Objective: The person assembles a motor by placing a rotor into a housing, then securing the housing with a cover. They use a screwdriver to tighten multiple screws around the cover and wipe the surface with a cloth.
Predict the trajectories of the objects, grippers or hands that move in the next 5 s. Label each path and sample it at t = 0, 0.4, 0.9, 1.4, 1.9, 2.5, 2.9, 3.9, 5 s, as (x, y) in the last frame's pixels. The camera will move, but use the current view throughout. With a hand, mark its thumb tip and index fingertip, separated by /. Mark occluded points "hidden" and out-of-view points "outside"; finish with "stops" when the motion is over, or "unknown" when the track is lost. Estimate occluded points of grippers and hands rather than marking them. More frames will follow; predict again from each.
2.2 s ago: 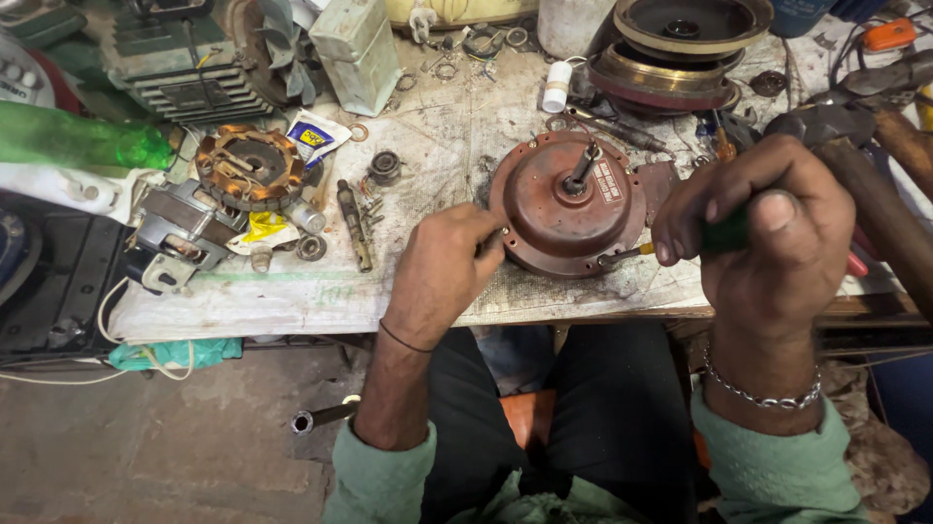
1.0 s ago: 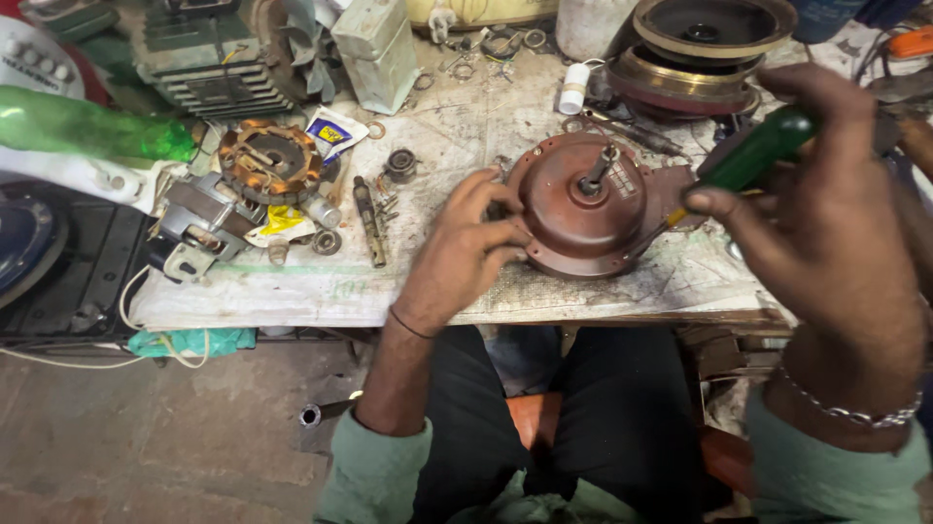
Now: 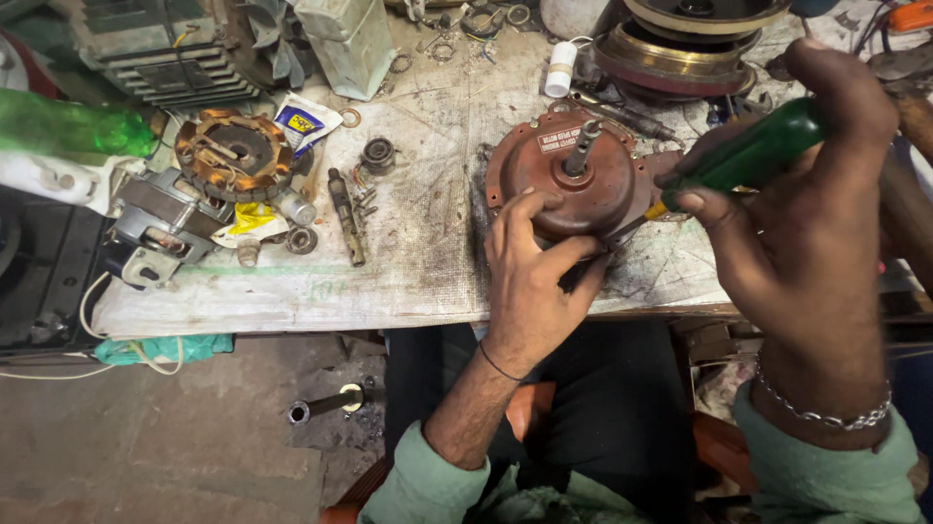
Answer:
green-handled screwdriver: (703, 178) (691, 183) (675, 196) (678, 191) (690, 193) (676, 193) (681, 196) (692, 183) (667, 188)
left hand: (602, 268)/(592, 247) (600, 270)/(592, 249) (601, 269)/(544, 175) (601, 266)/(543, 174) (606, 266)/(543, 173) (605, 269)/(542, 177) (603, 274)/(541, 175) (595, 270)/(594, 240) (601, 266)/(595, 248)
right hand: (683, 186)/(800, 72) (666, 186)/(773, 79) (634, 212)/(727, 112) (636, 216)/(722, 113) (636, 210)/(722, 93) (623, 221)/(714, 100) (633, 225)/(713, 114) (647, 195)/(753, 107) (622, 209)/(693, 113)

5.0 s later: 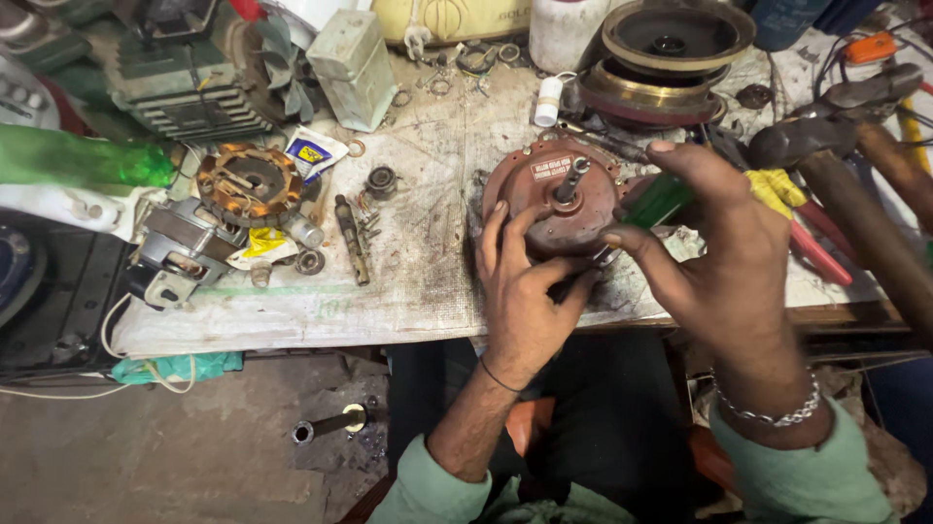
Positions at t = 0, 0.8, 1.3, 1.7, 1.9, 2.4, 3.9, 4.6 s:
green-handled screwdriver: (644, 210) (655, 255) (631, 239) (670, 209) (700, 193) (705, 200) (657, 241) (688, 251)
left hand: (592, 282)/(586, 264) (601, 189)/(562, 150) (594, 202)/(562, 156) (600, 203)/(554, 142) (576, 226)/(549, 163) (579, 274)/(580, 210) (600, 205)/(557, 147) (597, 208)/(564, 157)
right hand: (606, 228)/(662, 144) (727, 201)/(678, 230) (658, 176)/(629, 231) (743, 140)/(690, 209) (765, 119)/(714, 194) (768, 142)/(738, 208) (672, 239)/(686, 261) (739, 219)/(684, 274)

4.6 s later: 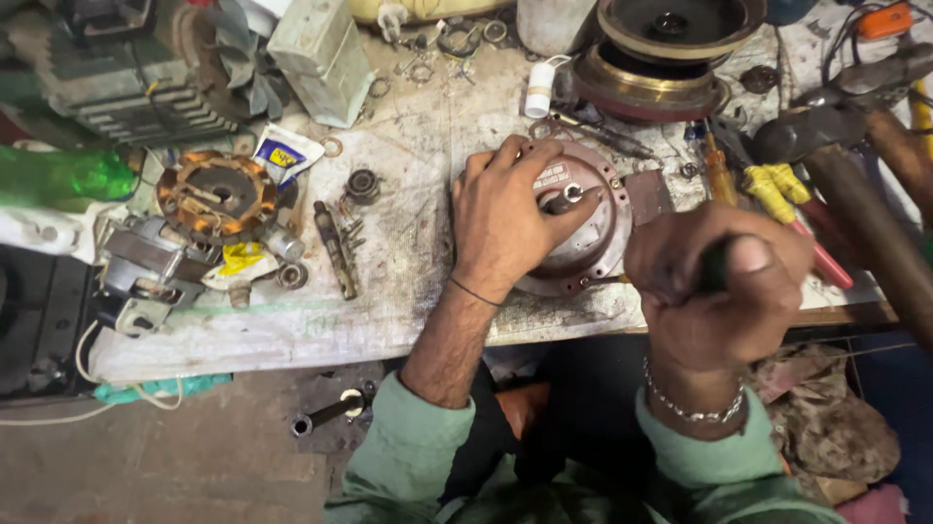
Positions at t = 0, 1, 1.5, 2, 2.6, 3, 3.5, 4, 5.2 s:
green-handled screwdriver: (700, 269) (684, 306) (683, 296) (678, 293) (660, 306) (695, 283) (713, 221) (708, 237) (660, 251)
left hand: (596, 202)/(560, 147) (601, 205)/(556, 145) (602, 207)/(557, 145) (601, 206)/(557, 147) (601, 207)/(556, 144) (600, 214)/(559, 149) (592, 245)/(522, 154) (587, 299)/(573, 240) (594, 294)/(592, 273)
right hand: (759, 243)/(693, 289) (727, 313)/(710, 338) (733, 298)/(711, 326) (722, 302)/(702, 325) (699, 306)/(707, 327) (793, 269)/(716, 303) (756, 197)/(802, 157) (683, 251)/(809, 188) (608, 270)/(708, 198)

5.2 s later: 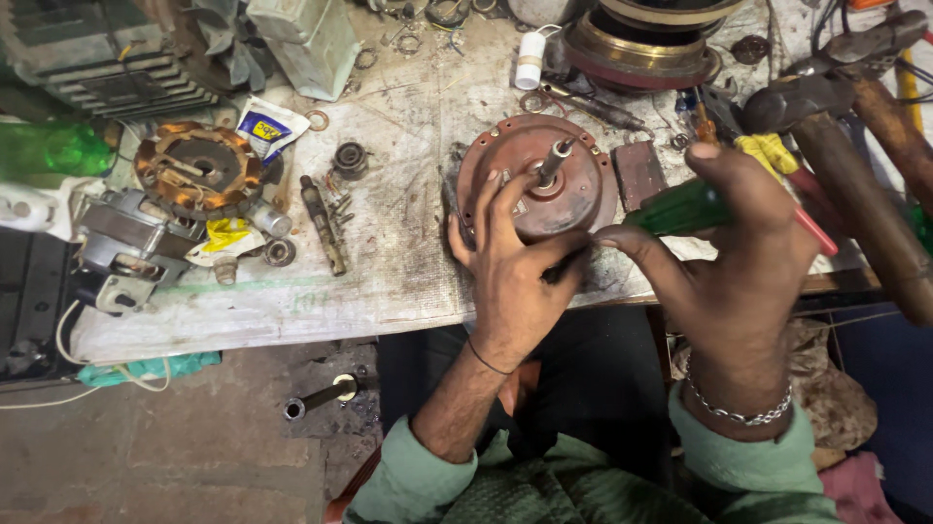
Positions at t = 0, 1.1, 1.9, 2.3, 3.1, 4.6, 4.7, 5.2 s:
green-handled screwdriver: (656, 217) (648, 213) (638, 231) (679, 229) (683, 217) (594, 247) (597, 245) (578, 255)
left hand: (588, 268)/(586, 247) (587, 269)/(583, 251) (577, 182)/(525, 121) (575, 186)/(518, 116) (587, 181)/(539, 115) (452, 216)/(475, 246) (461, 221)/(482, 252) (489, 200)/(506, 224)
right hand: (604, 239)/(706, 158) (595, 230)/(693, 152) (693, 205)/(660, 250) (753, 206)/(704, 204) (667, 212)/(755, 148) (615, 264)/(655, 235) (617, 265)/(651, 231) (593, 268)/(599, 235)

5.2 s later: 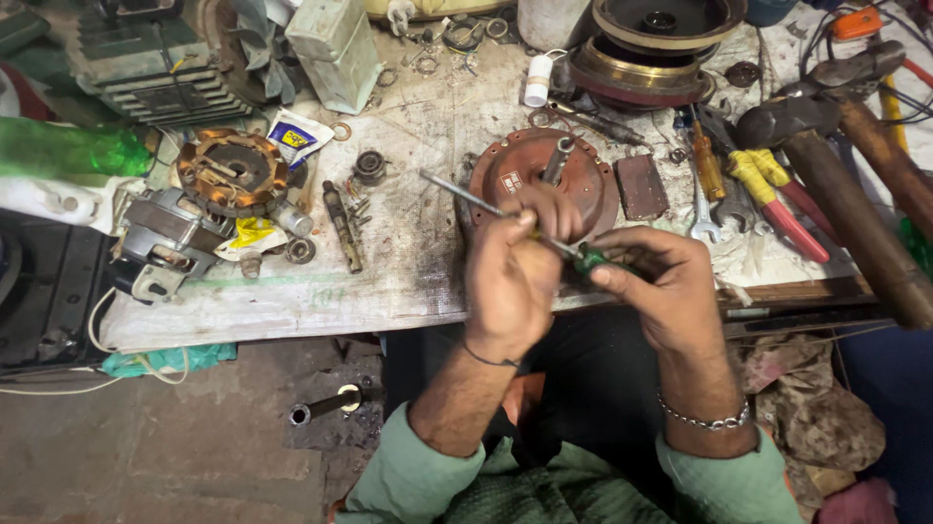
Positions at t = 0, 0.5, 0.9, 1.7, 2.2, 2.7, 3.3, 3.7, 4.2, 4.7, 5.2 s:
green-handled screwdriver: (583, 258) (580, 282) (728, 221) (679, 201) (667, 214) (672, 252) (717, 172) (674, 208) (657, 215) (674, 220) (671, 225)
left hand: (501, 201)/(516, 225) (456, 172)/(483, 236) (547, 222)/(563, 184) (562, 256)/(583, 195) (579, 196)/(524, 112) (587, 203)/(545, 142) (536, 294)/(521, 179) (563, 277)/(578, 248) (568, 279)/(578, 254) (592, 189)/(540, 123) (595, 199)/(531, 127)
right hand: (598, 273)/(604, 242) (596, 275)/(577, 268) (726, 230)/(806, 174) (675, 204)/(748, 131) (735, 172)/(683, 197) (732, 213)/(695, 266) (699, 188)/(802, 128) (650, 224)/(756, 158) (625, 225)/(711, 157) (714, 213)/(702, 240) (734, 187)/(714, 185)

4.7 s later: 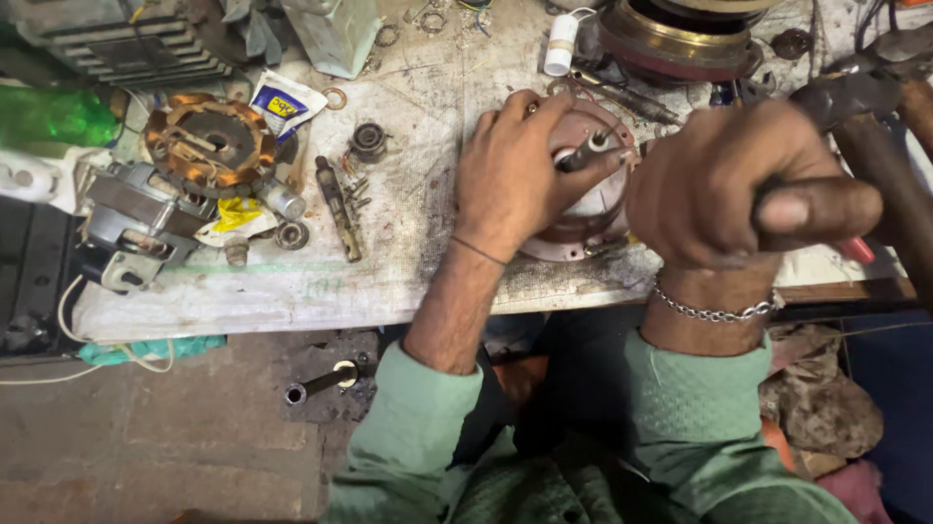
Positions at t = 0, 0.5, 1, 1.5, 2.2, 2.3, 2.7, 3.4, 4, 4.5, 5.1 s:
green-handled screwdriver: (729, 215) (724, 220) (784, 172) (699, 182) (654, 204) (653, 213) (664, 227) (783, 168) (679, 181) (656, 193) (681, 235)
left hand: (616, 168)/(561, 90) (620, 179)/(551, 94) (570, 260)/(527, 144) (571, 252)/(581, 224) (570, 233)/(545, 151) (587, 192)/(538, 90) (609, 162)/(558, 88) (550, 260)/(507, 138) (560, 247)/(576, 216) (573, 249)/(573, 217) (615, 145)/(559, 76)
right hand: (785, 211)/(757, 238) (813, 181)/(780, 175) (761, 181)/(861, 133) (666, 201)/(794, 136) (641, 219)/(708, 145) (704, 198)/(683, 164) (734, 213)/(688, 253) (753, 177)/(875, 140) (633, 191)/(760, 109) (624, 207)/(703, 141) (705, 204)/(703, 252)

